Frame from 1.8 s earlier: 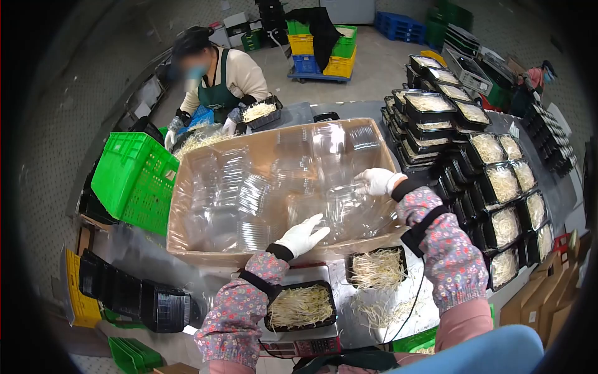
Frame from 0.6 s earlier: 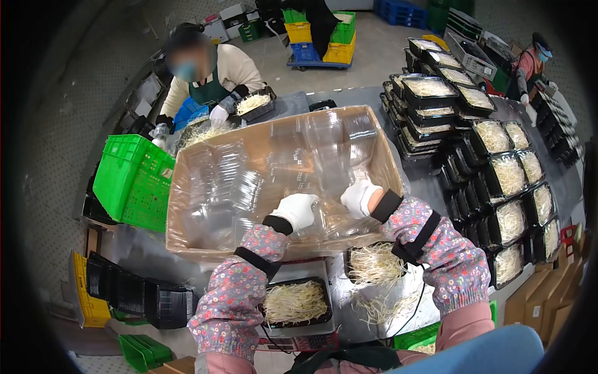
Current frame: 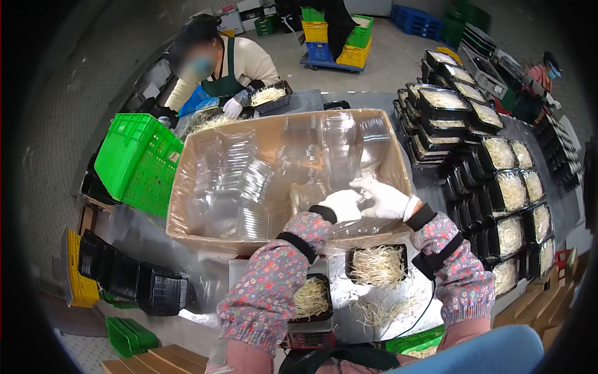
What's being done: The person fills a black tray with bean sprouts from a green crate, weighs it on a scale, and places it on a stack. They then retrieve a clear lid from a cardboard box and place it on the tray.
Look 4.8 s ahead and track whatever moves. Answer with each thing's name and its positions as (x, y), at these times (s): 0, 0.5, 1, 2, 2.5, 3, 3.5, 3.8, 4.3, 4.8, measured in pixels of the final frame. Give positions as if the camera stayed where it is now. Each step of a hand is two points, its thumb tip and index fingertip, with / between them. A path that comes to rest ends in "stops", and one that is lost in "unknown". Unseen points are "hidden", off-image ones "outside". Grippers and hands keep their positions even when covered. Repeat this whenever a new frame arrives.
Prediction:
left hand: (359, 216)/(360, 201) (323, 203)/(321, 197) (317, 203)/(304, 178) (317, 205)/(304, 197) (312, 201)/(307, 190) (326, 234)/(319, 217) (327, 240)/(326, 225) (326, 239)/(326, 227) stops
right hand: (360, 210)/(352, 179) (381, 215)/(367, 211) (378, 212)/(368, 206) (376, 213)/(364, 208) (375, 214)/(363, 207) (355, 184)/(350, 177) (341, 189)/(331, 167) (350, 217)/(330, 179) (350, 204)/(324, 172) (345, 197)/(324, 164)

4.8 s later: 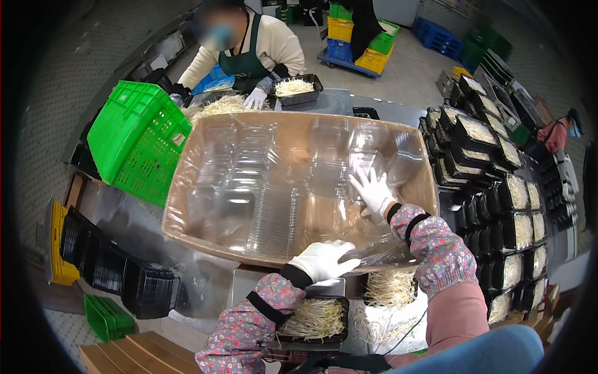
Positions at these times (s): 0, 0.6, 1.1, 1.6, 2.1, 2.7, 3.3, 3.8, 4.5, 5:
stack of clear plastic lids: (376, 251) (375, 249) (380, 247) (371, 253) (371, 253) (371, 253) (371, 253) (400, 241) (398, 238) (387, 242)
left hand: (353, 263)/(350, 250) (353, 261)/(351, 248) (352, 254)/(352, 246) (316, 213)/(320, 212) (326, 215)/(308, 217) (323, 201)/(315, 198) (321, 209)/(297, 213) (393, 223)/(389, 200) (385, 228)/(379, 210) (365, 232)/(360, 213)
right hand: (367, 213)/(352, 176) (368, 178)/(357, 152) (380, 197)/(367, 174) (369, 243)/(369, 210) (382, 245)/(381, 216) (374, 239)/(372, 208) (372, 219)/(374, 196) (388, 193)/(385, 192) (408, 199)/(393, 180) (406, 201)/(403, 175)

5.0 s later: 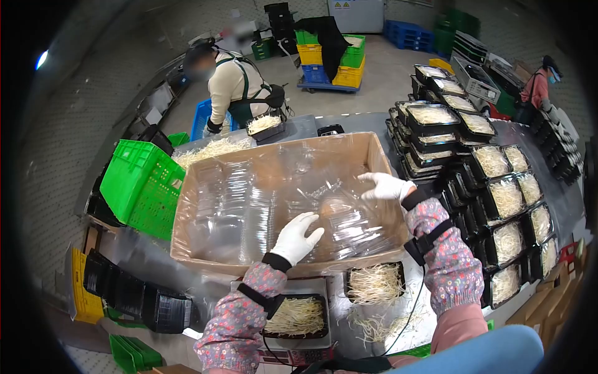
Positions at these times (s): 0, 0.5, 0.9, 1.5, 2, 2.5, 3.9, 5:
clear plastic lid: hidden hidden hidden hidden hidden (352, 193) (261, 340) (214, 323)
left hand: (321, 231)/(316, 217) (249, 285)/(249, 273) (214, 318)/(217, 312) (217, 328)/(221, 322) (216, 338)/(219, 331) (225, 345)/(228, 337) (219, 332)/(204, 302) (184, 333)/(179, 319)
right hand: (364, 199)/(359, 177) (307, 195)/(319, 158) (343, 175)/(340, 148) (338, 220)/(326, 201) (368, 182)/(373, 170) (354, 190)/(358, 179) (294, 343)/(296, 295) (265, 344)/(263, 337)

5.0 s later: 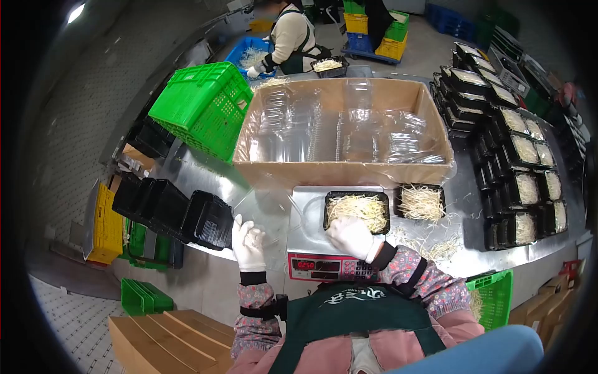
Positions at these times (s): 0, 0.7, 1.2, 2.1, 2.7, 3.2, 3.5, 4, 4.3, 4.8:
black tray of bean sprouts: (357, 212) (357, 213) (354, 215) (397, 231) (528, 224) (531, 220) stops
black tray of bean sprouts: (420, 202) (420, 202) (420, 202) (420, 202) (420, 202) (420, 202) (418, 203) (425, 203) (410, 203) (354, 217)
clear plastic lid: (280, 217) (359, 211) (356, 212) (402, 229) (529, 224) (532, 219) stops
left hand: (245, 226)/(239, 215) (329, 227)/(322, 203) (329, 199)/(330, 196) (367, 227)/(363, 221) (429, 215)/(431, 208) (417, 213)/(410, 199) (403, 211)/(390, 202) (409, 213)/(405, 203) (385, 217)/(387, 202) (306, 228)/(303, 221)
right hand: (330, 239)/(331, 230) (387, 217)/(389, 198) (378, 195)/(378, 199) (434, 232)/(437, 219) (536, 234)/(537, 240) (524, 218)/(535, 211) (535, 218)/(547, 210) (447, 236)/(461, 214) (403, 225)/(413, 194) (349, 242)/(345, 204)

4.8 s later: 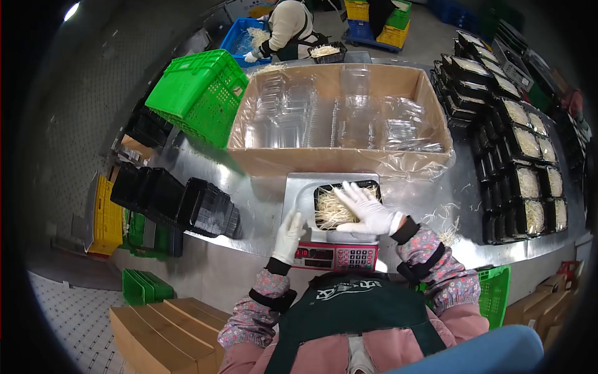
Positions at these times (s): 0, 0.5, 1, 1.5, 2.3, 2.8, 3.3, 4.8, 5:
clear plastic lid: hidden hidden hidden hidden hidden hidden (410, 140) (367, 196) (356, 199)
left hand: (298, 215)/(296, 208) (352, 230)/(336, 189) (365, 215)/(361, 186) (333, 215)/(309, 187) (349, 223)/(335, 190) (352, 206)/(353, 187) (336, 202)/(328, 185) (347, 218)/(334, 184) (328, 190)/(326, 173)
right hand: (341, 230)/(338, 191) (360, 220)/(367, 170) (384, 202)/(386, 201) (355, 195)/(356, 189) (362, 217)/(356, 180) (343, 205)/(357, 182) (425, 142)/(421, 140) (392, 198)/(393, 178) (381, 182)/(382, 174)

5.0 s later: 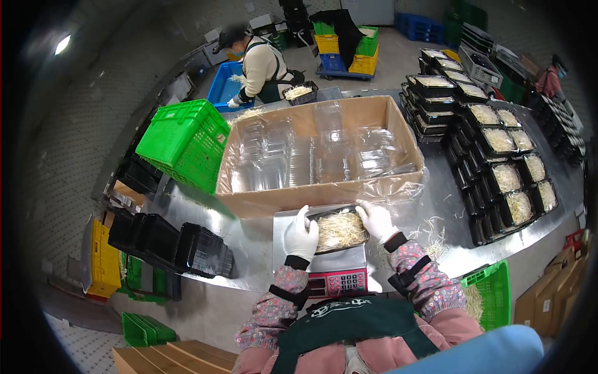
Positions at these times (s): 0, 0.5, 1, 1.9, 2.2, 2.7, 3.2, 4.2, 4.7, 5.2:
black tray of bean sprouts: (337, 230) (334, 232) (331, 230) (348, 231) (453, 191) (513, 168) stops
clear plastic lid: (337, 228) (334, 230) (331, 228) (350, 229) (455, 189) (514, 167) stops
empty black tray: (200, 251) (200, 251) (200, 251) (200, 251) (200, 251) (200, 251) (200, 251) (198, 250) (208, 242) (397, 208)
left hand: (310, 223)/(306, 208) (306, 225)/(307, 222) (310, 247)/(304, 248) (323, 237)/(331, 243) (322, 228)/(326, 229) (302, 229)/(289, 215) (408, 272)/(416, 258) (201, 258)/(197, 261) (201, 249)/(197, 251) (370, 237)/(375, 227)
right hand: (358, 209)/(359, 202) (351, 208)/(353, 211) (358, 238)/(365, 236) (363, 218)/(365, 217) (469, 197)/(467, 195) (521, 174)/(523, 182) (457, 224)/(463, 219) (382, 263)/(375, 252) (394, 256)/(395, 239) (462, 280)/(480, 272)

